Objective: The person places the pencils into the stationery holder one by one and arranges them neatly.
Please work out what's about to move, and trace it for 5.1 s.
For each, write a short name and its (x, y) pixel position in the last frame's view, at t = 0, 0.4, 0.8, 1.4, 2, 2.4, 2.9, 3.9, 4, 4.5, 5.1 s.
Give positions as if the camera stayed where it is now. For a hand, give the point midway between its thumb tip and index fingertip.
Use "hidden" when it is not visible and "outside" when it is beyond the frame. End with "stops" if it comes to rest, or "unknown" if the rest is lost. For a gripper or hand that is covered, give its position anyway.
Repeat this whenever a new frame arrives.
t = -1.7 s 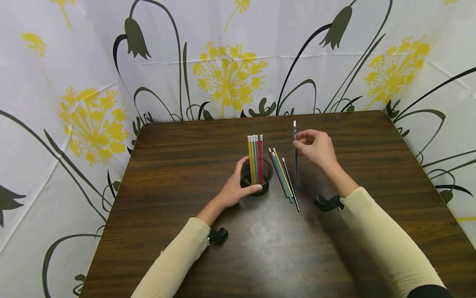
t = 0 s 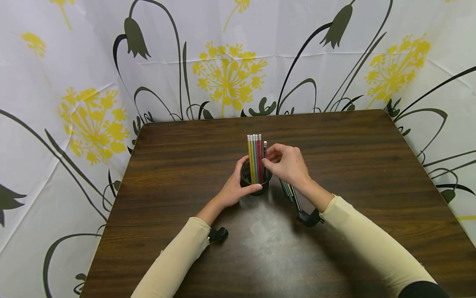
dark blue pencil: (293, 188) (293, 188) (293, 188) (293, 188) (293, 188) (293, 188) (295, 186) (281, 143) (278, 143) (263, 161) (263, 164)
right hand: (256, 159) (254, 157) (253, 155) (252, 153) (267, 148) (276, 166) (279, 170) (274, 128) (271, 128) (254, 150) (253, 156)

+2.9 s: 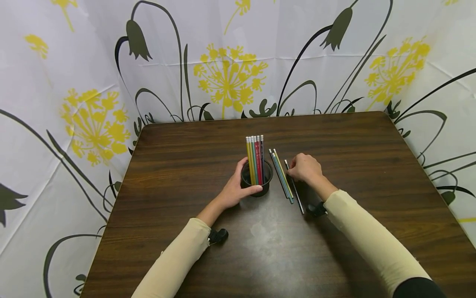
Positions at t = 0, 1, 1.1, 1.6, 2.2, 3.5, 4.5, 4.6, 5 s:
dark blue pencil: (295, 187) (282, 145) (278, 144) (264, 162) (263, 165) (262, 162) stops
right hand: (280, 171) (275, 129) (272, 130) (254, 151) (253, 157) (252, 151) (273, 155) (274, 159) (271, 163)

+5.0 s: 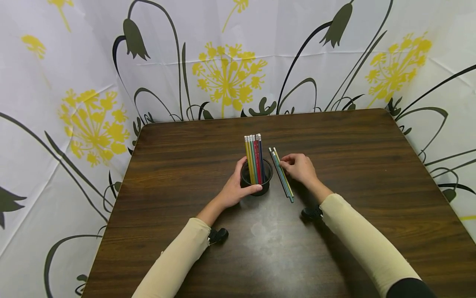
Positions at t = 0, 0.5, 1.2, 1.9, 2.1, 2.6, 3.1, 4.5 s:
yellow pencil: (283, 172) (285, 172) (291, 175) (291, 154) (283, 151) (269, 157) (261, 165) (259, 161)
right hand: (271, 162) (271, 163) (277, 164) (281, 143) (275, 141) (262, 150) (252, 161) (249, 157)

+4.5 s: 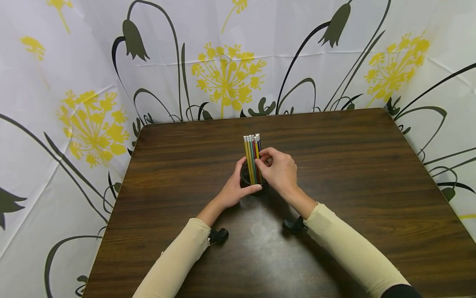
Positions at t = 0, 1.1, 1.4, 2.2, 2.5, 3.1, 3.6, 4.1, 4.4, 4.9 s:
shiny teal pencil: (284, 178) (284, 178) (284, 178) (284, 178) (284, 177) (288, 179) (289, 173) (283, 154) (272, 149) (260, 160)
right hand: (248, 157) (248, 158) (250, 160) (270, 161) (269, 165) (272, 165) (276, 160) (272, 140) (264, 138) (251, 153)

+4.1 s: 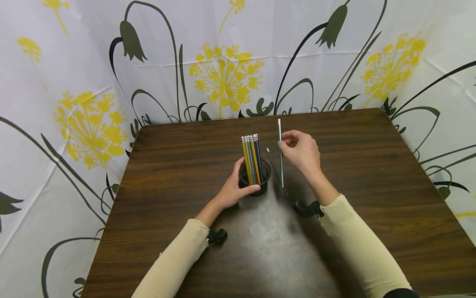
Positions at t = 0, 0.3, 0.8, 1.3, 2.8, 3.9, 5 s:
shiny teal pencil: (281, 154) (270, 149) (259, 160) (254, 165) (253, 161) stops
right hand: (271, 140) (262, 138) (249, 154) (245, 161) (244, 155) (243, 157) (265, 159)

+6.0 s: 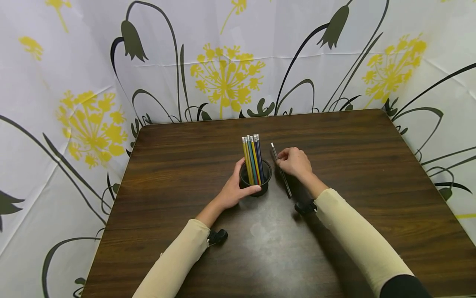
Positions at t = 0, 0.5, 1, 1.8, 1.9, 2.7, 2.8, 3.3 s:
black pencil: (281, 170) (282, 140) (263, 153) (252, 166) (251, 165) (252, 161) stops
right hand: (268, 159) (273, 131) (254, 144) (243, 163) (243, 164) (240, 160) stops

